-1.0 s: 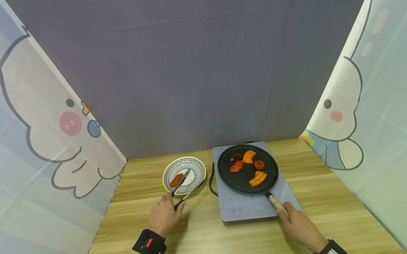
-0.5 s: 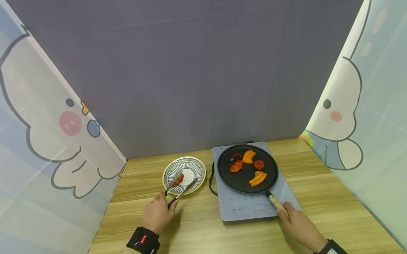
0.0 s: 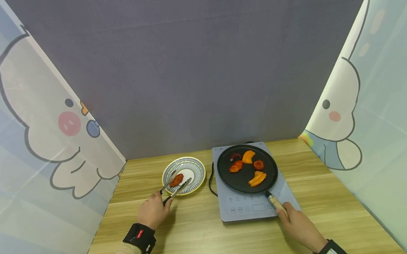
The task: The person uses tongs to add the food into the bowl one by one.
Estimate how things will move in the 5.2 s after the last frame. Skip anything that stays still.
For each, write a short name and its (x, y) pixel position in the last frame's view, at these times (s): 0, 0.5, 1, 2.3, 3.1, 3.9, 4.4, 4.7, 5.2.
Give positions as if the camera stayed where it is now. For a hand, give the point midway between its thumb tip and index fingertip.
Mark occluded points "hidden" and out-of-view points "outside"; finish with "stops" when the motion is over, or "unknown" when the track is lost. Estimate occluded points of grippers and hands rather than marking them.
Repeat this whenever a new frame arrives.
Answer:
metal tongs with black grips: (172, 189) (170, 189) (169, 189) (169, 188) (170, 187) (171, 187) (176, 185) (180, 185) (189, 185)
reddish-brown chicken wing: (176, 180) (176, 180) (176, 180) (176, 179) (176, 179) (178, 178) (183, 176) (189, 175) (198, 174)
left hand: (162, 204) (161, 205) (161, 205) (161, 203) (162, 203) (163, 202) (167, 200) (172, 198) (181, 198)

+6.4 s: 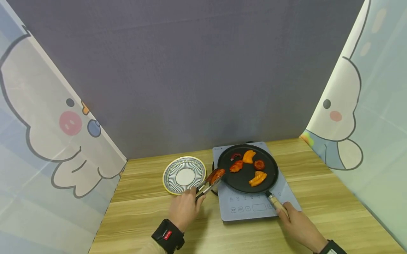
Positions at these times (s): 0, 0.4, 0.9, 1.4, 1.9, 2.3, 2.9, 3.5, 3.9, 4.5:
metal tongs with black grips: (205, 187) (211, 189) (218, 189) (222, 189) (225, 187) stops
reddish-brown chicken wing: (217, 176) (224, 178) (231, 178) (235, 178) stops
left hand: (199, 199) (205, 202) (212, 200) (217, 198) stops

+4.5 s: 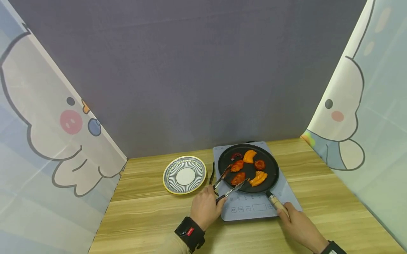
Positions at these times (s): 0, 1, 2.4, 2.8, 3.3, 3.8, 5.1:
metal tongs with black grips: (226, 186) (214, 190) (179, 187) (175, 190) (171, 193) stops
left hand: (219, 200) (207, 201) (171, 198) (166, 201) (161, 205) (160, 206) (161, 209)

